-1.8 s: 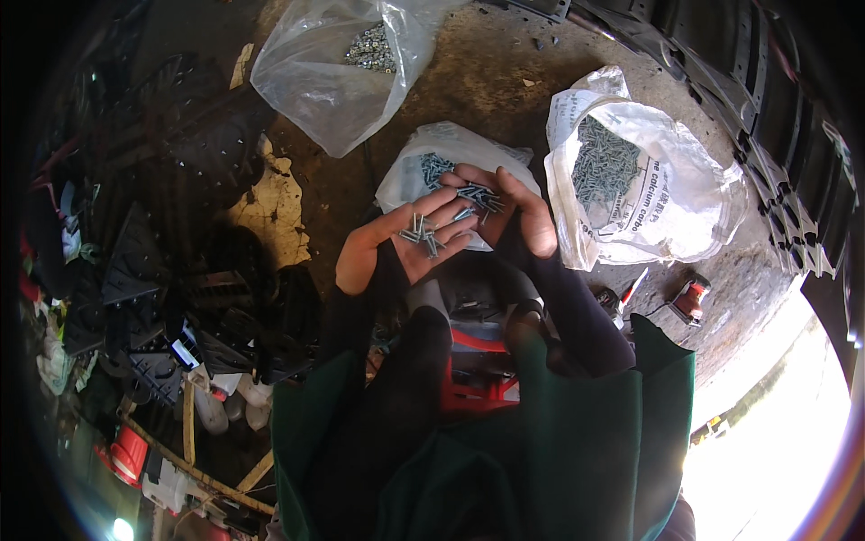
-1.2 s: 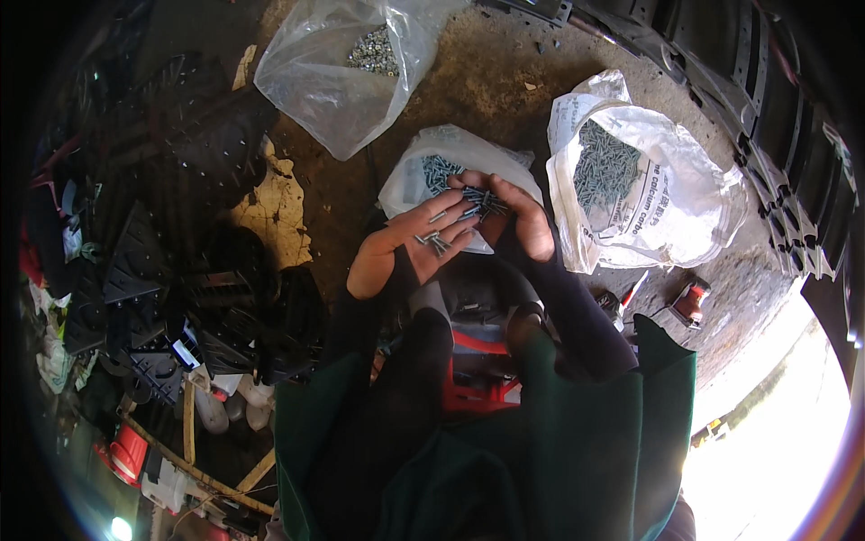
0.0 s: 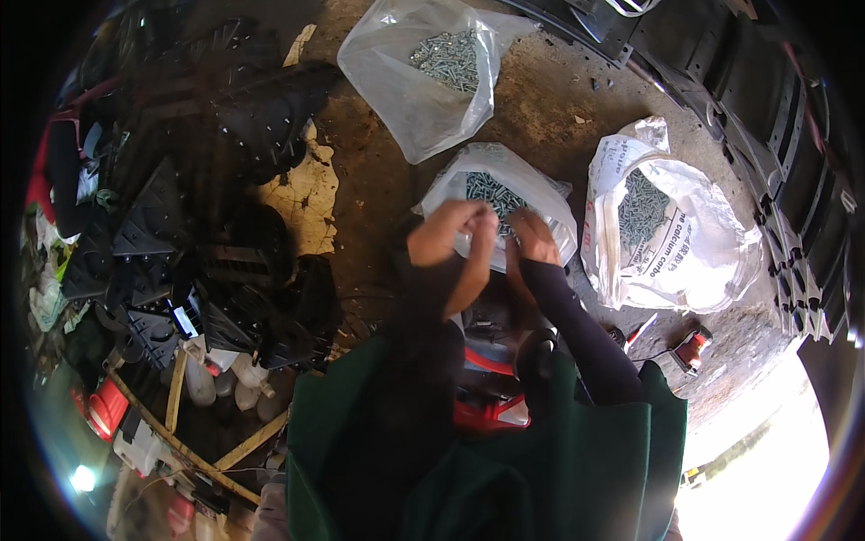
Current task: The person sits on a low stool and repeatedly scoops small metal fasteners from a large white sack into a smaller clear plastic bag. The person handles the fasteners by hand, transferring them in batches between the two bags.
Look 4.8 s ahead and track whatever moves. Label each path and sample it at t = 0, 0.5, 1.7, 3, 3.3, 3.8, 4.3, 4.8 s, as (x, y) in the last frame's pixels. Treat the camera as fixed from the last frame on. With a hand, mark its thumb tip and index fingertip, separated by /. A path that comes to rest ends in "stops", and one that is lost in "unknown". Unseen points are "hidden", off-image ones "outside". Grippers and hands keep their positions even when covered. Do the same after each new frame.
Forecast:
clear plastic bag of nuts: (430, 74) (430, 74) (430, 74) (433, 60) (424, 53) (427, 55) (421, 59) (431, 59)
handful of silver bolts: (457, 65) (457, 65) hidden (404, 89) (399, 87) (392, 85) (401, 96) (402, 99)
left hand: (485, 218)/(478, 206) (414, 168)/(387, 156) (372, 69)/(340, 39) (383, 58)/(401, 52) (371, 48)/(374, 40) (369, 51)/(367, 43) (376, 62)/(398, 61) (384, 70)/(405, 70)
right hand: (512, 237)/(511, 209) (502, 221)/(497, 185) (454, 57)/(444, 41) (452, 57)/(451, 52) (449, 44)/(449, 41) (443, 42)/(448, 40) (428, 47)/(439, 46) (445, 52)/(450, 45)

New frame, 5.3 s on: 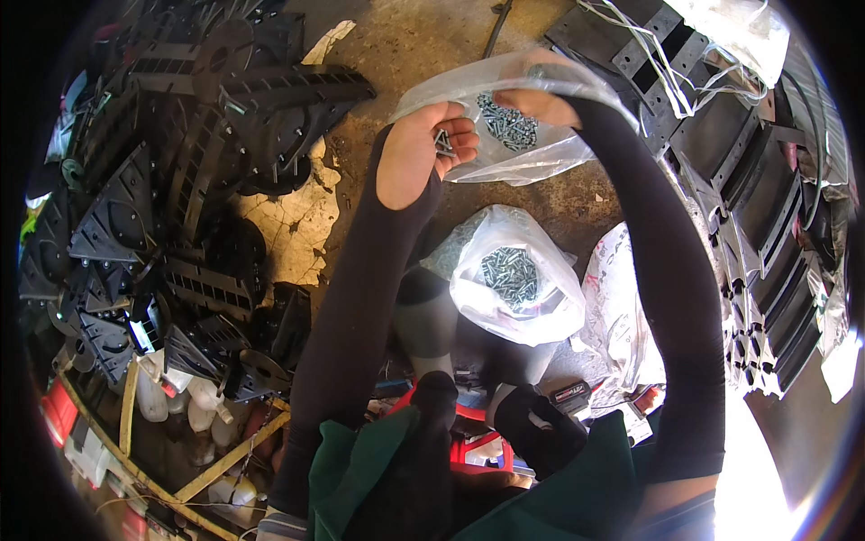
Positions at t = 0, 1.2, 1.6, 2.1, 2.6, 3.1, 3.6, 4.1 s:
handful of silver bolts: (443, 142) (445, 151) (459, 152) (466, 150) (463, 144) (460, 138) (458, 145) (468, 145)
left hand: (443, 107)/(460, 114) (447, 116)/(464, 127) (453, 109)/(480, 126) (453, 114)/(486, 122) (490, 106)/(498, 110) (464, 105)/(480, 113) (456, 112)/(476, 117) (459, 110)/(488, 122)
right hand: (496, 103)/(501, 102) (501, 118)/(500, 103) (510, 125)/(510, 124) (523, 103)/(514, 97) (505, 117)/(497, 97) (509, 113)/(503, 96) (505, 125)/(500, 110) (515, 100)/(519, 106)

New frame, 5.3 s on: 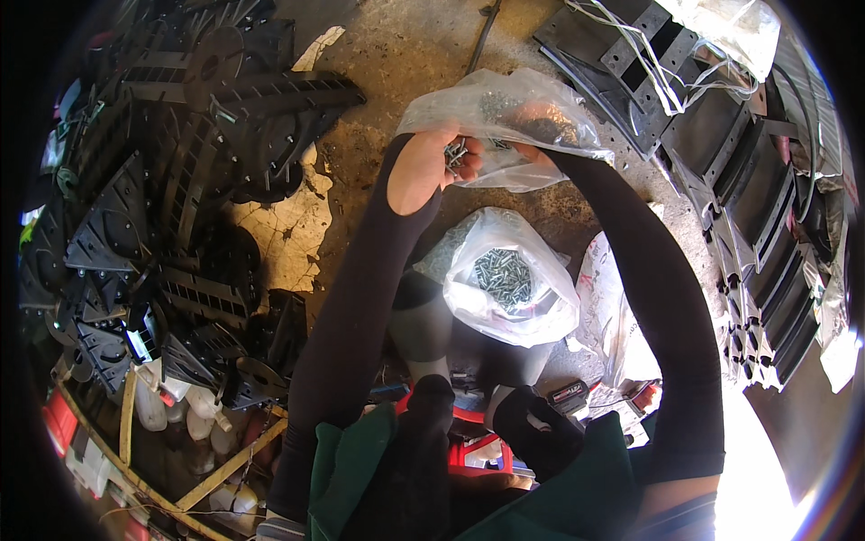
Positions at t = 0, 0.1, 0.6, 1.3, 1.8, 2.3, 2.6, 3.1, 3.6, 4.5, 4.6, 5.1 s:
handful of silver bolts: (456, 153) (456, 151) (458, 151) (459, 152) (468, 153) (454, 156) (454, 154) (458, 145) (475, 125) (473, 147) stops
left hand: (452, 125)/(470, 132) (452, 121)/(472, 130) (454, 118)/(477, 127) (450, 122)/(468, 127) (464, 122)/(481, 128) (448, 124)/(463, 134) (452, 124)/(465, 134) (455, 112)/(476, 123) (470, 79)/(497, 100) (470, 114)/(491, 125) stops
right hand: (505, 126)/(504, 116) (508, 120)/(507, 110) (507, 116)/(501, 110) (480, 145)/(479, 137) (492, 117)/(496, 121) (496, 144)/(494, 143) (493, 146)/(500, 142) (507, 108)/(496, 98) (514, 107)/(515, 97) (521, 116)/(528, 114) (520, 114)/(528, 113) (520, 108)/(522, 108)

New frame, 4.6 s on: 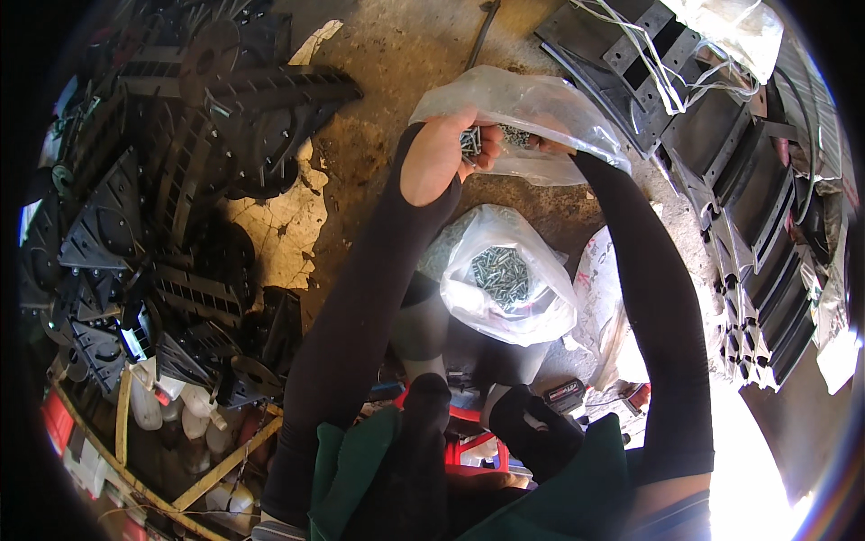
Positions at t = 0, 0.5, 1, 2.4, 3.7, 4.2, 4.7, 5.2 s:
handful of silver bolts: (470, 142) (468, 144) (464, 143) (483, 163) (485, 125) (485, 159) (488, 153) (455, 152)
left hand: (466, 110)/(488, 122) (463, 110)/(485, 124) (462, 114)/(482, 124) (479, 133)/(497, 145) (470, 70)/(510, 103) (482, 113)/(507, 134) (490, 125)/(515, 133) (447, 121)/(475, 129)
right hand: (519, 111)/(527, 110) (519, 105)/(521, 105) (509, 121)/(509, 110) (535, 140)/(535, 123) (544, 121)/(540, 107) (513, 142)/(505, 139) (542, 118)/(550, 118) (498, 162)/(495, 152)

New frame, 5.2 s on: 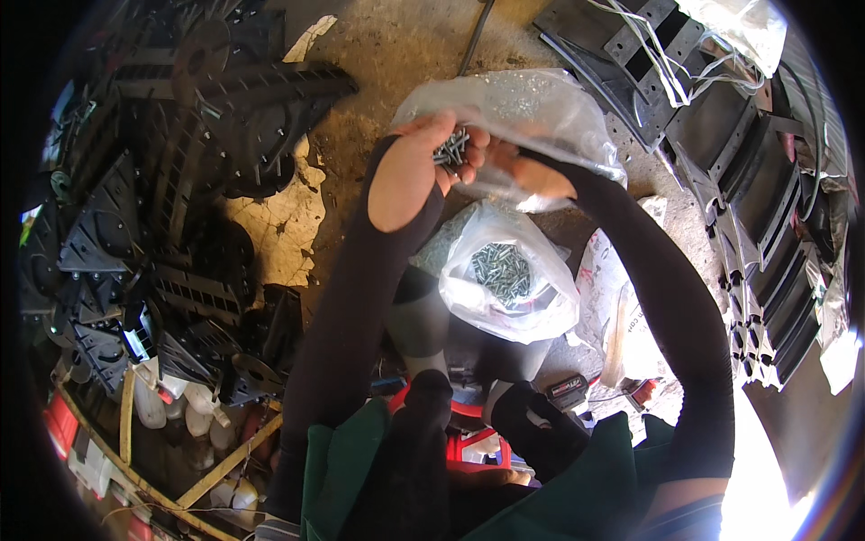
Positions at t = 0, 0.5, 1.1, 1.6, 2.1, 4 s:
handful of silver bolts: (451, 146) (462, 144) (462, 146) (452, 139) (474, 149) (453, 140)
left hand: (443, 115)/(472, 123) (455, 109)/(479, 120) (454, 110)/(484, 121) (434, 93)/(476, 114) (455, 107)/(489, 121) (440, 96)/(474, 115)
right hand: (498, 156)/(495, 145) (512, 139)/(514, 134) (501, 143)/(506, 140) (526, 126)/(528, 130) (502, 142)/(480, 136) (491, 137)/(493, 120)

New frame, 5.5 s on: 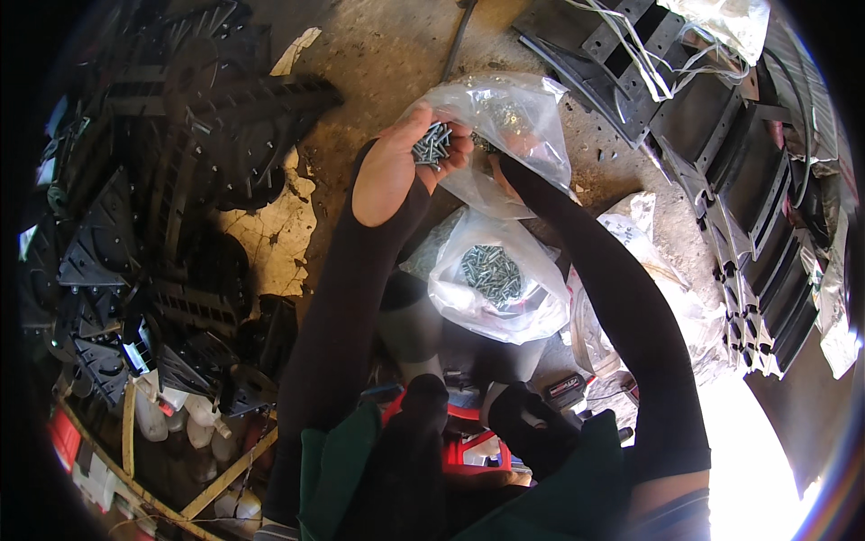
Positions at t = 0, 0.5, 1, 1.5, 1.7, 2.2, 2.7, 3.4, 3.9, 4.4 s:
clear plastic bag of nuts: (500, 138) (499, 141) (501, 134) (501, 138) (489, 138) (498, 140) (492, 149) (497, 141) (523, 128) (567, 152)
handful of silver bolts: (432, 143) (437, 148) (440, 160) (415, 127) (375, 168) hidden hidden hidden hidden (601, 262)
left hand: (418, 105)/(452, 118) (424, 111)/(457, 126) (436, 124)/(465, 134) (393, 73)/(435, 95) (368, 115)/(401, 143) (463, 170)/(458, 200) (429, 202)/(423, 233) (419, 192)/(407, 222) (478, 97)/(477, 113) (609, 198)/(641, 227)
right hand: (486, 143)/(489, 137) (491, 135)/(497, 132) (489, 116)/(489, 125) (465, 149)/(465, 140) (479, 151)/(476, 142) (493, 145)/(491, 136) (489, 182)/(477, 173) (535, 140)/(537, 133) (547, 195)/(555, 181) (664, 288)/(650, 267)

